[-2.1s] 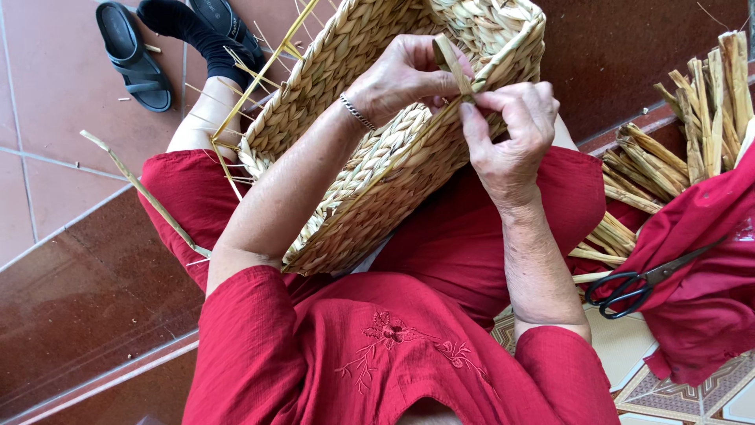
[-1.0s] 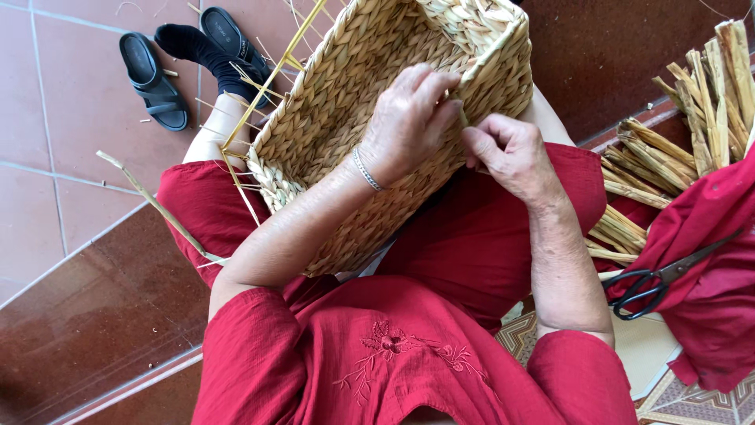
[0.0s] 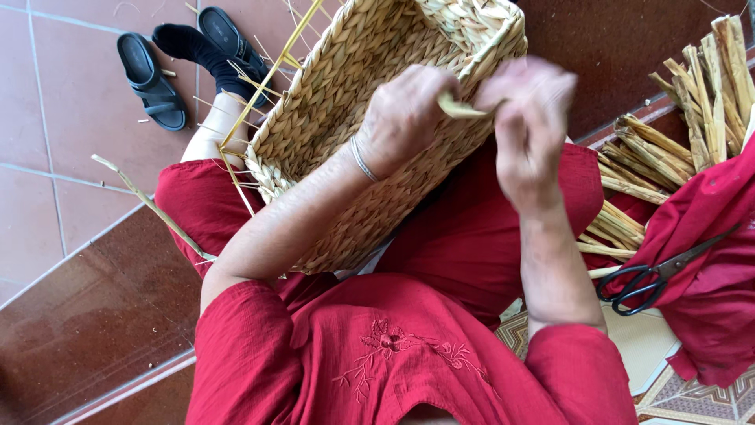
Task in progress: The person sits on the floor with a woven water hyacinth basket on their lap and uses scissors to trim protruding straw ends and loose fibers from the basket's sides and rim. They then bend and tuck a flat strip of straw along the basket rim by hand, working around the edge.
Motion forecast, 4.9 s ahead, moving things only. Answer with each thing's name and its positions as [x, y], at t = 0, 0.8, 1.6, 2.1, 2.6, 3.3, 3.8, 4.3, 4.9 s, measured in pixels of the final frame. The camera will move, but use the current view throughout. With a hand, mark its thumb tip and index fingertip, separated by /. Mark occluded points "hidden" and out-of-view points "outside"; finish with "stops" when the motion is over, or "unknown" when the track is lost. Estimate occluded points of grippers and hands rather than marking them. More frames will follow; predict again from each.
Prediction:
flat straw strip: [461, 110] [428, 62] [430, 66] [423, 69] [426, 73] [476, 145] [455, 123] [461, 128] [378, 62]
left hand: [455, 95]/[451, 81] [401, 34]/[394, 0] [443, 84]/[442, 73] [444, 85]/[435, 72] [439, 84]/[446, 52] [451, 95]/[460, 80] [443, 106]/[444, 87] [447, 116]/[458, 62] [416, 77]/[411, 49]
right hand: [494, 119]/[487, 110] [458, 104]/[490, 42] [458, 104]/[493, 43] [453, 104]/[496, 42] [450, 106]/[473, 102] [505, 183]/[512, 184] [456, 134]/[459, 152] [462, 146]/[462, 161] [461, 83]/[465, 68]

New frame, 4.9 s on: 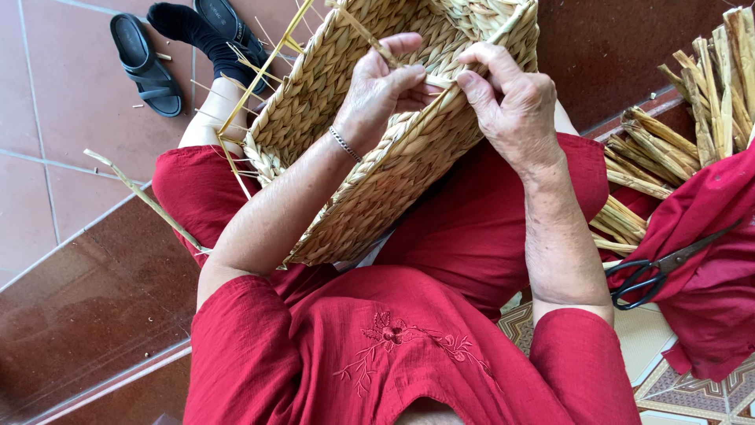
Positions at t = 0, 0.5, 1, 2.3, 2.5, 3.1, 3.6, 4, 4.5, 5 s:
flat straw strip: [380, 50] [418, 62] [422, 53] [454, 92] [474, 124] [456, 109] [456, 121] [446, 120] [402, 55] [415, 64]
left hand: [417, 65]/[413, 37] [397, 47]/[398, 33] [411, 36]/[423, 47] [442, 92]/[450, 76] [445, 94]/[452, 75] [438, 109]/[451, 71] [441, 106]/[451, 62] [449, 111]/[452, 61] [405, 45]/[368, 4] [391, 46]/[385, 36]
right hand: [463, 72]/[467, 56] [461, 85]/[468, 43] [460, 92]/[470, 48] [478, 122]/[480, 125] [503, 154]/[505, 156] [463, 118]/[475, 126] [458, 139]/[467, 150] [443, 146]/[451, 153] [458, 92]/[464, 49] [449, 100]/[466, 53]

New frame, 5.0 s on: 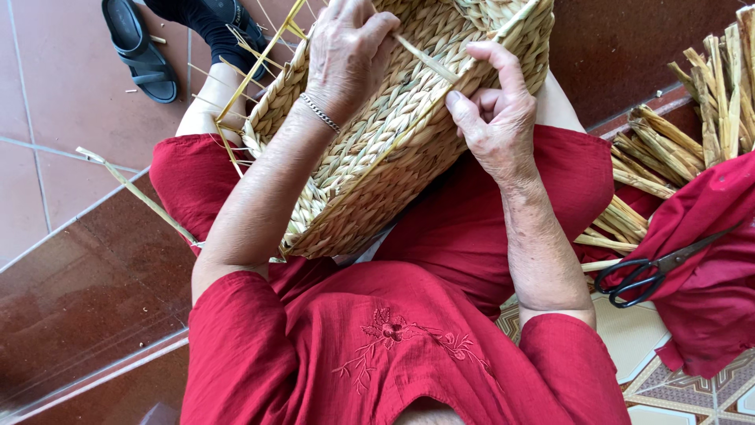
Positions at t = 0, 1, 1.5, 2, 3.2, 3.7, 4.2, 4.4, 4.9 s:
flat straw strip: [421, 57] [430, 73] [426, 79] [458, 113] [455, 116] [404, 69] [410, 67] [411, 63] [424, 67]
left hand: [398, 37]/[391, 28] [442, 83]/[443, 78] [438, 82]/[440, 82] [444, 91]/[442, 80] [442, 99]/[432, 96] [435, 80]/[432, 86] [408, 55]/[401, 25] [403, 67]/[409, 36] [418, 62]/[429, 55]
right hand: [455, 95]/[474, 47] [452, 97]/[474, 89] [447, 99]/[459, 93] [475, 135]/[487, 144] [458, 140]/[462, 156] [467, 91]/[457, 76] [451, 98]/[463, 57] stops

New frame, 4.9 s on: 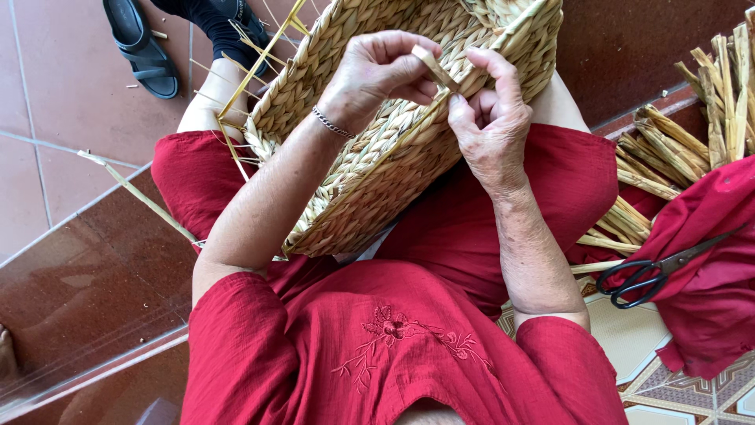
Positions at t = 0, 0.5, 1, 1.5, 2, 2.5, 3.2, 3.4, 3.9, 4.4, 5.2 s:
flat straw strip: [431, 64] [432, 70] [439, 82] [460, 121] [448, 109] [451, 111] [408, 68] [424, 76] [427, 71] [431, 78] [429, 79]
left hand: [425, 58]/[436, 51] [444, 88]/[445, 68] [445, 83]/[446, 74] [438, 89]/[449, 80] [438, 110]/[438, 86] [441, 107]/[445, 77] [412, 65]/[385, 13] [418, 60]/[412, 33] [412, 62]/[414, 60] [433, 81]/[433, 71] [434, 84]/[432, 76]
right hand: [457, 99]/[474, 54] [452, 96]/[471, 88] [452, 105]/[467, 95] [473, 145]/[479, 149] [449, 125]/[453, 142] [449, 131]/[458, 147] [460, 91]/[473, 49] [455, 96]/[476, 46] [452, 100]/[473, 55] [450, 102]/[481, 70] [447, 102]/[458, 98]

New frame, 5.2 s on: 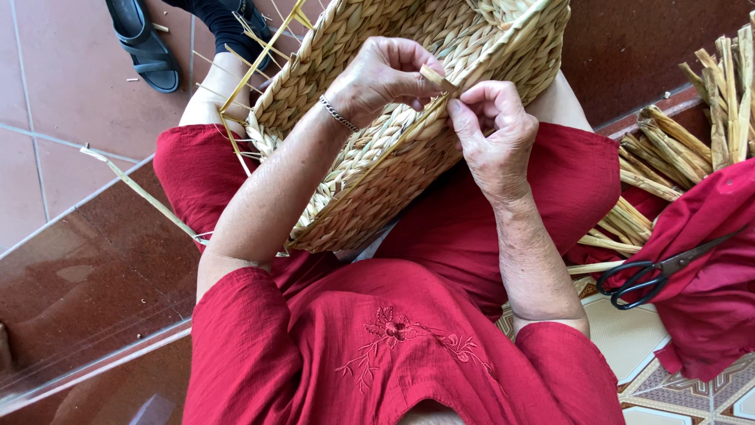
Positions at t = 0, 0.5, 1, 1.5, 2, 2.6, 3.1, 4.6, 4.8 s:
flat straw strip: [435, 78] [437, 79] [458, 117] [448, 113] [447, 119] [410, 67] [428, 85] stops
left hand: [440, 83]/[438, 74] [436, 86]/[448, 57] [436, 101]/[450, 68] [437, 103]/[442, 85] [443, 113]/[435, 97] [429, 75]/[427, 87] [415, 96]/[424, 81] [429, 86]/[430, 74] [429, 87]/[429, 75]
right hand: [454, 101]/[465, 97] [451, 106]/[461, 95] [469, 135]/[471, 139] [455, 132]/[455, 139] [442, 144]/[449, 156] [458, 92]/[466, 55] [445, 106]/[468, 55] [438, 109]/[446, 97] [438, 110]/[447, 100]

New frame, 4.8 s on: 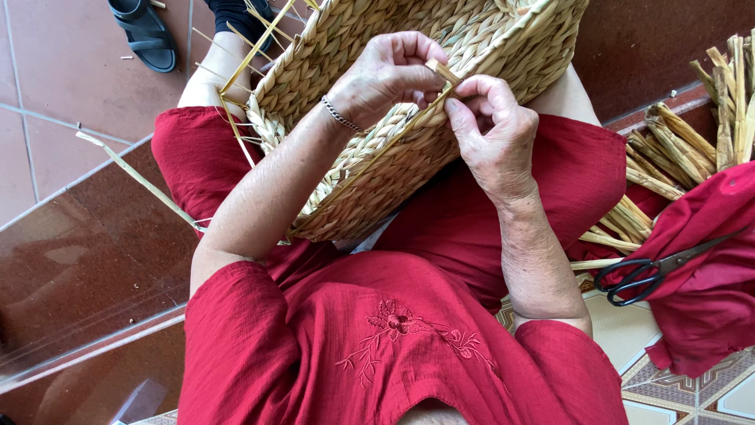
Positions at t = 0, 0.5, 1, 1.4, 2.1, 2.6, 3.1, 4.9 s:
woven water hyacinth basket: [410, 97] [411, 95] [413, 96] [416, 95] [422, 112] [415, 109] [404, 110] [448, 141]
flat straw strip: [442, 72] [446, 74] [457, 102] [462, 113] [454, 142] [420, 134] [403, 129] [431, 159]
left hand: [441, 75]/[441, 62] [444, 79]/[447, 65] [446, 72]/[448, 72] [446, 110]/[459, 77] [440, 114]/[449, 94] [404, 116]/[408, 99] [390, 116]/[398, 95] [421, 149]/[445, 135]
right hand: [450, 100]/[459, 90] [451, 101]/[462, 89] [465, 109]/[473, 112] [464, 134]/[469, 134] [468, 162]/[474, 163] [691, 159]/[696, 152] [617, 199]/[622, 198] [655, 283]/[651, 287]

